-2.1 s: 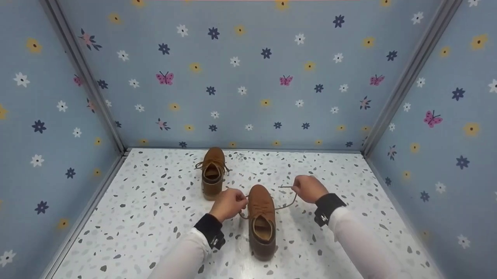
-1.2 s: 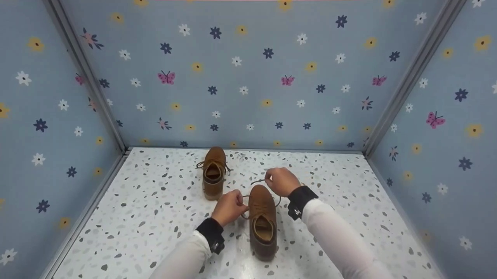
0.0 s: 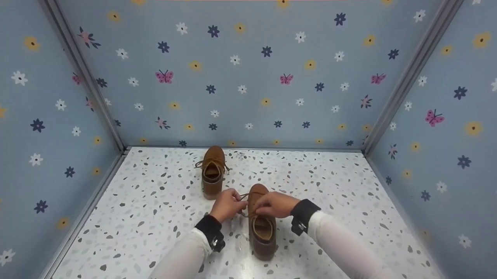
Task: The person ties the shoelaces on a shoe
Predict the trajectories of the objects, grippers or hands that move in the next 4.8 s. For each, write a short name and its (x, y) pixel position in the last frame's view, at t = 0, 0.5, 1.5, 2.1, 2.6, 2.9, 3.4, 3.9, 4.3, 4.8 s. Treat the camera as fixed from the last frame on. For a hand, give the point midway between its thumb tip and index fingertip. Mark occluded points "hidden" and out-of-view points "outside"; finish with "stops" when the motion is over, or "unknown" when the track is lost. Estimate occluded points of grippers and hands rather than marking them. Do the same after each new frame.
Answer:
right hand: (250, 208) (252, 214) (259, 203) (258, 206) (262, 197) stops

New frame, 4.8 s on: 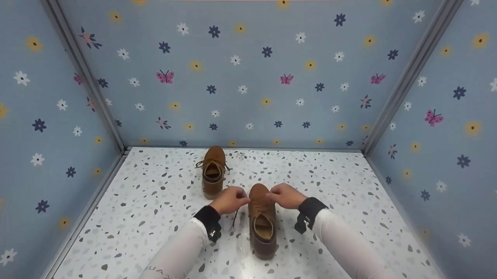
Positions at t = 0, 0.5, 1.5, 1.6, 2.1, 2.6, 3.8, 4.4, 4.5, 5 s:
left hand: (242, 198) (242, 198) (244, 198) (246, 198) (249, 196) (254, 211) (251, 202) stops
right hand: (265, 195) (265, 196) (266, 195) (266, 195) (266, 195) (267, 195) (262, 189) (262, 185) (264, 183) (271, 189)

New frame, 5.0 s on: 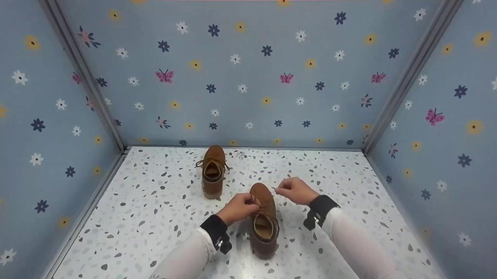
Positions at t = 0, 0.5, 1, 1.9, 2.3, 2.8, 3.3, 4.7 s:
left hand: (253, 203) (253, 203) (252, 201) (252, 202) (253, 204) (253, 205) (253, 205) (246, 194)
right hand: (271, 189) (264, 207) (263, 209) (259, 204) (259, 204) (263, 207) (262, 206) (260, 205)

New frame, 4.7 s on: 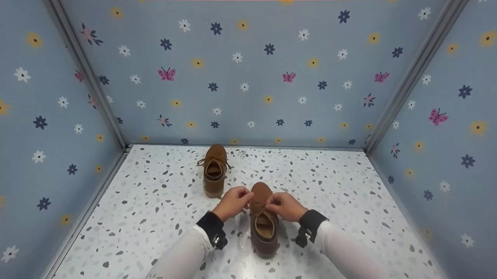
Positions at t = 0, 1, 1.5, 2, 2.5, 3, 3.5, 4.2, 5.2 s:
left hand: (247, 193) (255, 203) (254, 202) (254, 202) (256, 200) (257, 198) (253, 197) (254, 199) (248, 202)
right hand: (261, 204) (262, 203) (263, 211) (256, 215) (265, 207) (270, 205) (270, 205) (273, 201) (282, 203)

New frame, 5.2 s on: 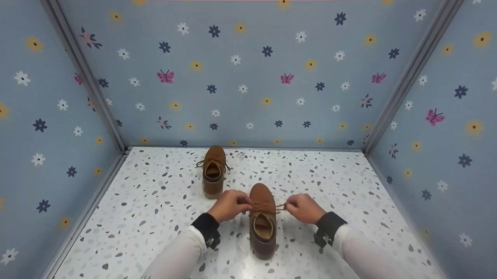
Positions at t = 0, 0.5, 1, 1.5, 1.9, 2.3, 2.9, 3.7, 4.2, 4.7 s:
brown suede shoe: (262, 221) (262, 221) (262, 221) (262, 221) (262, 221) (262, 221) (262, 221) (263, 221) (260, 221) (256, 196)
left hand: (247, 203) (246, 204) (241, 205) (233, 207) (229, 211) (229, 209) (235, 203) (249, 223) (248, 224) (244, 202)
right hand: (281, 204) (280, 205) (286, 206) (292, 204) (294, 203) (293, 204) (287, 208) (267, 221) (266, 237) (259, 213)

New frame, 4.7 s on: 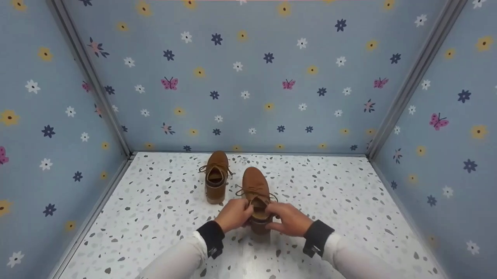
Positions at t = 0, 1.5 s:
brown suede shoe: (257, 201) (250, 177)
left hand: (245, 207) (237, 176)
right hand: (260, 218) (250, 185)

